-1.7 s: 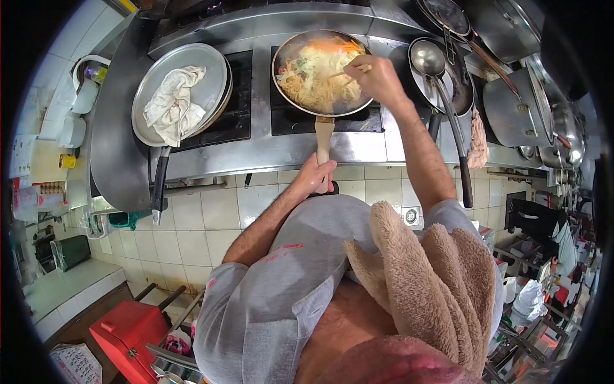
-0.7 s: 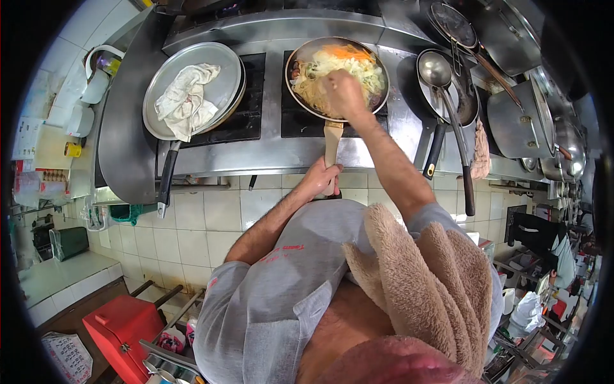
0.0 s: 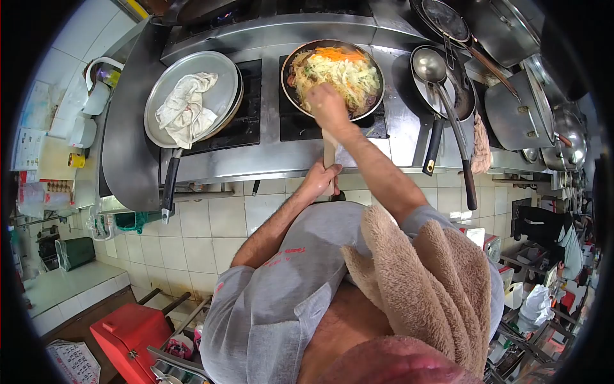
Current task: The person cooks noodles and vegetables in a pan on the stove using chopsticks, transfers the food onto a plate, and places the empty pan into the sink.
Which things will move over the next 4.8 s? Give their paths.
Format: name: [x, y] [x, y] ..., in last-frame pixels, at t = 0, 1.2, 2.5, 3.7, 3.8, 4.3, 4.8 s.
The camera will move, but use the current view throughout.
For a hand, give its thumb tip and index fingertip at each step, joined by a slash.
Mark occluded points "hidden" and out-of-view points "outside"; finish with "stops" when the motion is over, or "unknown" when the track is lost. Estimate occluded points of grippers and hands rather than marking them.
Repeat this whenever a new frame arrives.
black frying pan with wooden handle: [332, 81] [334, 80] [346, 82] [338, 80] [337, 80] stops
pair of wooden chopsticks: [315, 93] [367, 87] [373, 113] [371, 104] [362, 120] [347, 91] [363, 86]
stir-fried noodles and vegetables: [333, 79] [334, 80] [360, 81] [340, 78] [338, 78] [333, 77] [332, 79]
right hand: [308, 96]/[310, 96] [362, 82]/[363, 80] [363, 132]/[370, 133] [362, 109]/[364, 104] [354, 125]/[355, 121] [343, 97]/[345, 95] [361, 87]/[363, 89]

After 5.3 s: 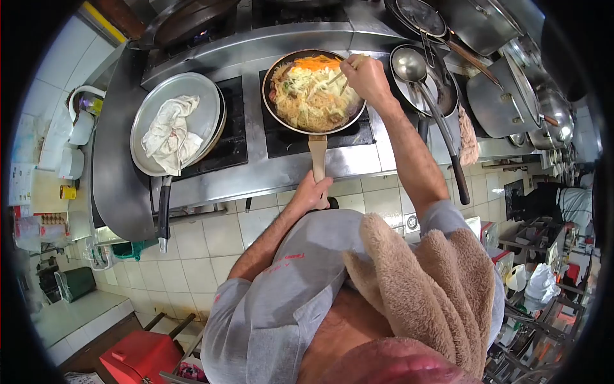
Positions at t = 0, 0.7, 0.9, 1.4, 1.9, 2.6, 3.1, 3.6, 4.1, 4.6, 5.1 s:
pair of wooden chopsticks: [342, 75] [295, 105] [289, 93] [298, 53] [341, 82] [322, 95] [342, 97] [358, 116] [342, 90] [305, 120] [301, 101]
right hand: [342, 63]/[345, 65] [290, 106]/[294, 107] [281, 88]/[284, 89] [293, 45]/[296, 47] [331, 84]/[333, 80] [321, 104]/[322, 102] [336, 96]/[337, 93] [362, 124]/[361, 120] [341, 90]/[342, 90] [297, 123]/[299, 124] [299, 105]/[300, 101]

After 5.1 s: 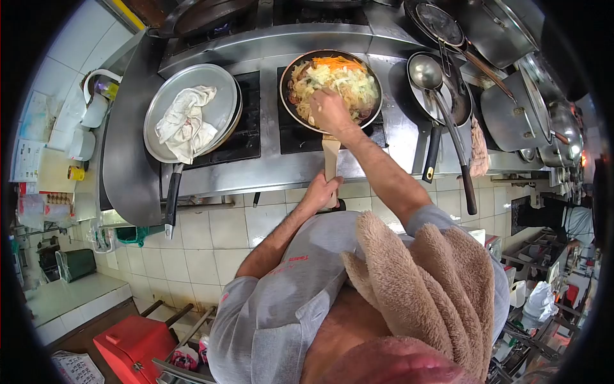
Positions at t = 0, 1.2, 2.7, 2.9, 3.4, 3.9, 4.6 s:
black frying pan with wooden handle: [331, 91] [332, 90] [333, 91] [331, 91] [338, 97] [340, 108] [468, 233]
pair of wooden chopsticks: [318, 100] [317, 61] [344, 100] [355, 89] [371, 125] [374, 156] [446, 338]
stir-fried noodles and vegetables: [332, 89] [332, 94] [331, 91] [331, 91] [338, 96] [343, 106] [467, 237]
left hand: [341, 178]/[337, 179] [342, 176]/[337, 175] [344, 177]/[338, 179] [344, 178]/[338, 179] [352, 181]/[345, 183] [329, 191]/[325, 191] [368, 266]/[363, 268]
right hand: [315, 104]/[317, 100] [320, 55]/[322, 57] [341, 107]/[343, 104] [354, 87]/[355, 86] [363, 119]/[363, 115] [364, 155]/[365, 152] [451, 342]/[449, 331]

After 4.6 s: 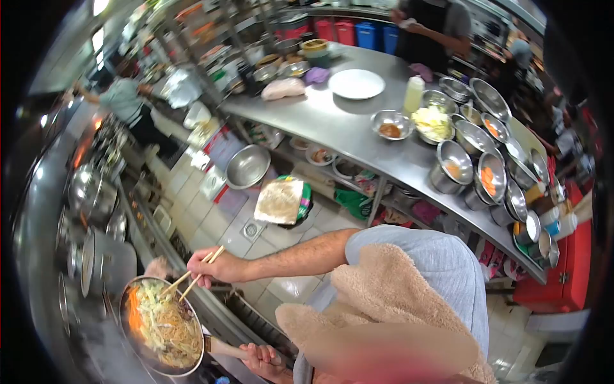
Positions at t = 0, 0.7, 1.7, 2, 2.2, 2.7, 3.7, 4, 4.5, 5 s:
black frying pan with wooden handle: [161, 325] [306, 89] [333, 53] [338, 55] [341, 56] [339, 56] [338, 56] stops
pair of wooden chopsticks: [196, 272] [372, 90] [336, 60] [344, 71] [349, 73] [359, 77] [366, 51] [362, 53] [341, 67] [349, 70]
stir-fried noodles and vegetables: [163, 323] [307, 90] [336, 56] [341, 58] [344, 59] [345, 64] [347, 65] [348, 66] stops
left hand: [243, 345]/[248, 347] [332, 156]/[329, 155] [328, 99]/[326, 99] unknown
right hand: [190, 268]/[192, 275] [376, 87]/[372, 91] [336, 57]/[336, 60] [343, 68]/[343, 71] [350, 71]/[350, 73] [359, 77]/[360, 77] [362, 47]/[365, 49] [361, 50]/[362, 53] [338, 60]/[338, 61] [348, 66]/[349, 69]

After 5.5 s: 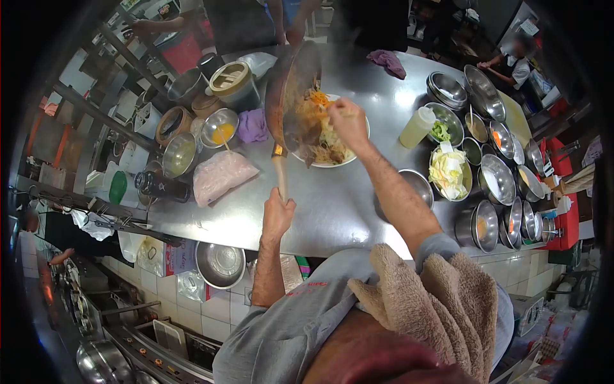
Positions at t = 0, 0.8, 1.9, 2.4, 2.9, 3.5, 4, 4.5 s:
black frying pan with wooden handle: [293, 96] [289, 93] [284, 98] [269, 112] [309, 138] [292, 126] [261, 213] outside
pair of wooden chopsticks: [336, 112] [334, 104] [297, 133] [353, 121] [358, 119] [373, 130] [353, 152] [350, 113]
stir-fried noodles and vegetables: [322, 127] [326, 134] [336, 136] stops
left hand: [289, 200]/[283, 195] [284, 194]/[276, 191] [304, 211]/[297, 206] [297, 224]/[289, 220] [345, 250]/[335, 248] [336, 246]/[325, 244] [337, 286]/[332, 286] [410, 362]/[402, 362]
right hand: [330, 108]/[331, 110] [330, 103]/[330, 105] [300, 133]/[302, 126] [352, 119]/[351, 118] [368, 121]/[367, 118] [370, 124]/[367, 126] [358, 150]/[355, 150] [350, 112]/[348, 108]

